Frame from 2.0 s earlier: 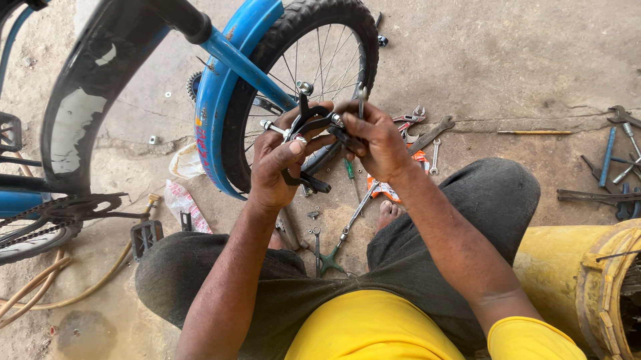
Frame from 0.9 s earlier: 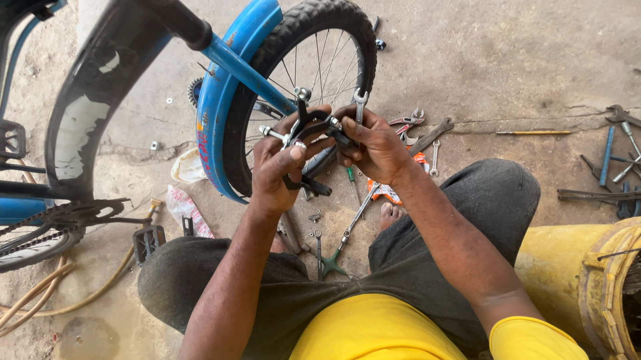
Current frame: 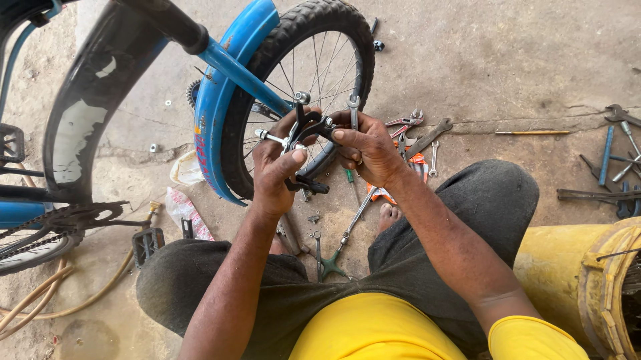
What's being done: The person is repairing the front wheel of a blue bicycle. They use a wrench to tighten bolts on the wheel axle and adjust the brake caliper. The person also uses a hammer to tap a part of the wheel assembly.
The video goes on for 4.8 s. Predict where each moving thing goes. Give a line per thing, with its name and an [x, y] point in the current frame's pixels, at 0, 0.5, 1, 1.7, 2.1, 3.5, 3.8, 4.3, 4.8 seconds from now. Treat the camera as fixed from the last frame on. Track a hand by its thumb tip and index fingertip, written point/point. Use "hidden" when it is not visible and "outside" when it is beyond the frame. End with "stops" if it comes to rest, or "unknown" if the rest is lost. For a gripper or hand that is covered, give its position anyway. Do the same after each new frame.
black brake caliper: [303, 134] [306, 135] [299, 134] [300, 129] [328, 150] [328, 142] [332, 138] [346, 116] [330, 158]
left hand: [300, 157]/[307, 108] [304, 158]/[306, 108] [298, 158]/[297, 105] [293, 157]/[298, 102] [341, 172]/[323, 117] [310, 135]/[327, 140] [315, 140]/[323, 129] [321, 141]/[314, 127] [310, 136]/[322, 138]
right hand: [339, 130]/[332, 121] [344, 115]/[342, 119] [359, 122]/[355, 113] [341, 124]/[335, 113] [352, 142]/[351, 140] [361, 120]/[350, 125] [344, 144]/[331, 153] [351, 135]/[348, 129] [356, 139]/[343, 135]

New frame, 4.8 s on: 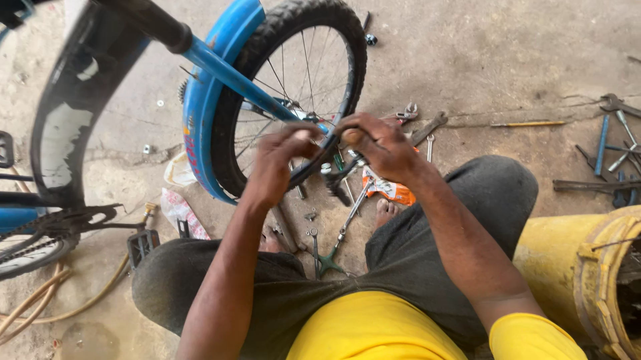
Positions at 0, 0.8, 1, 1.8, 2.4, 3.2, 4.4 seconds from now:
small silver nut: hidden [354, 156] [355, 160] [359, 170] [344, 166] hidden hidden
left hand: [305, 134]/[317, 136] [318, 146]/[324, 138] [321, 146]/[326, 140] [325, 151]/[329, 146] [313, 145]/[318, 143] [328, 163]/[329, 157] [323, 163]/[324, 158]
right hand: [352, 137]/[339, 133] [364, 145]/[355, 170] [358, 161]/[357, 168] [363, 177]/[360, 177] [342, 168]/[349, 166] [348, 193]/[345, 203] [348, 191]/[343, 205]

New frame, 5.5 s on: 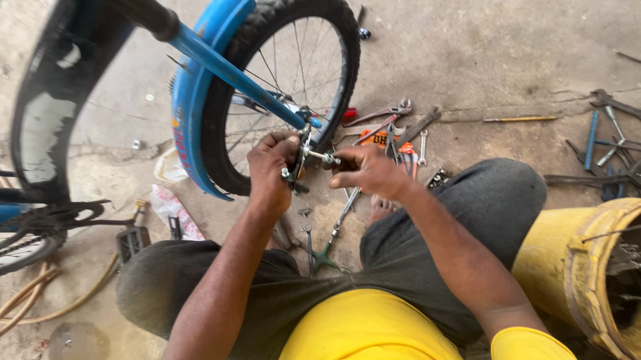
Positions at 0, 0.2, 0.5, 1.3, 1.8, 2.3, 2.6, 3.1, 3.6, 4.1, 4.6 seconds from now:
black brake caliper: [301, 153] [302, 154] [302, 153] [300, 153] [300, 153] [303, 153] [304, 151] [317, 165] [316, 184] [305, 155] outside
left hand: [294, 140]/[295, 139] [294, 138]/[296, 136] [295, 139]/[297, 137] [292, 141]/[294, 137] [292, 139]/[295, 138] [295, 141]/[297, 138] [294, 140]/[297, 136] [314, 143]/[321, 145] [296, 125]/[327, 162] [251, 107]/[284, 119] [194, 96]/[185, 94]
right hand: [331, 177]/[336, 174] [345, 147]/[340, 169] [336, 156]/[337, 163] [343, 146]/[336, 149] [341, 150]/[336, 149] [331, 152]/[325, 149] [342, 148]/[339, 144] [337, 152]/[337, 153] [333, 168]/[337, 171] [325, 136]/[327, 148] outside

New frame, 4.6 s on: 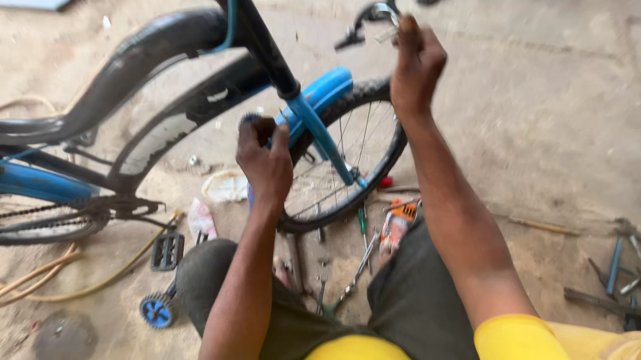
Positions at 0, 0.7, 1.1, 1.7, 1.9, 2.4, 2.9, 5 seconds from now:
black brake caliper: [373, 18] [323, 75] [329, 76] [312, 82] [308, 82] [304, 79] [303, 76] [328, 106]
blue and black bicycle: [205, 115] [215, 127] [213, 118] [200, 121] [196, 122] [188, 124] [173, 126] [244, 134]
left hand: [283, 130]/[274, 127] [308, 143]/[281, 122] [309, 142]/[284, 120] [304, 144]/[276, 116] [300, 145]/[274, 117] [297, 144]/[270, 114] [299, 144]/[272, 113] [392, 162]/[385, 157]
right hand: [407, 29]/[396, 50] [316, 82]/[335, 95] [317, 81]/[335, 93] [302, 92]/[322, 104] [298, 90]/[323, 100] [299, 85]/[326, 96] [305, 81]/[325, 93] [504, 129]/[515, 132]

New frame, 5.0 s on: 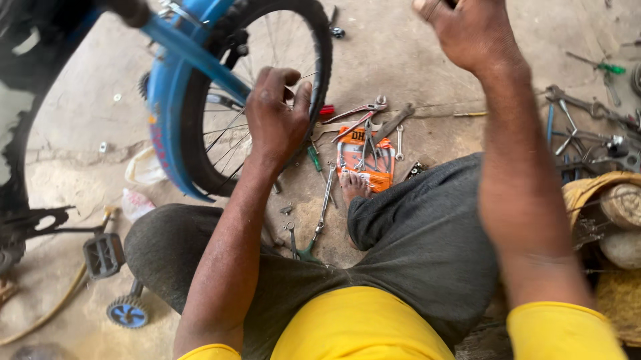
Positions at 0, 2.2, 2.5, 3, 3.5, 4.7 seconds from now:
left hand: [309, 83]/[298, 78] [342, 85]/[327, 64] [348, 80]/[333, 57] [358, 120]/[356, 116] [237, 100]/[261, 99] [97, 76]/[113, 76]

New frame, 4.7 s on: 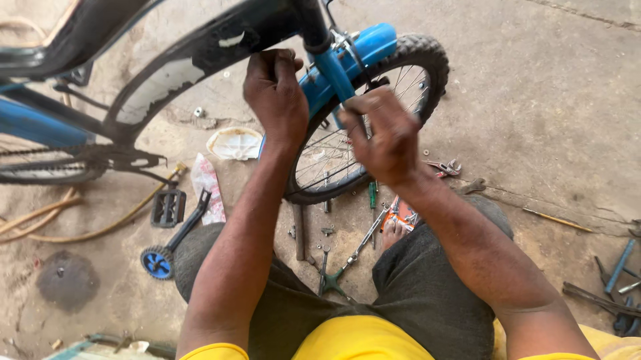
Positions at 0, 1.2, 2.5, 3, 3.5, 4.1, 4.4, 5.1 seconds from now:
black brake caliper: [351, 52] [357, 46] [355, 49] [355, 49] [356, 48] [355, 45] [352, 42] [339, 44]
left hand: [283, 53]/[291, 57] [310, 56]/[312, 63] [309, 66]/[315, 68] [318, 68]/[319, 66] [323, 64]/[316, 65] [321, 70]/[320, 60] [322, 70]/[319, 58] [318, 74]/[309, 63]
right hand: [345, 108]/[351, 100] [362, 63]/[368, 50] [361, 67]/[365, 52] [362, 66]/[366, 53] [362, 65]/[367, 52] [363, 59]/[375, 31] [367, 44]/[367, 29] [349, 43]/[342, 46]

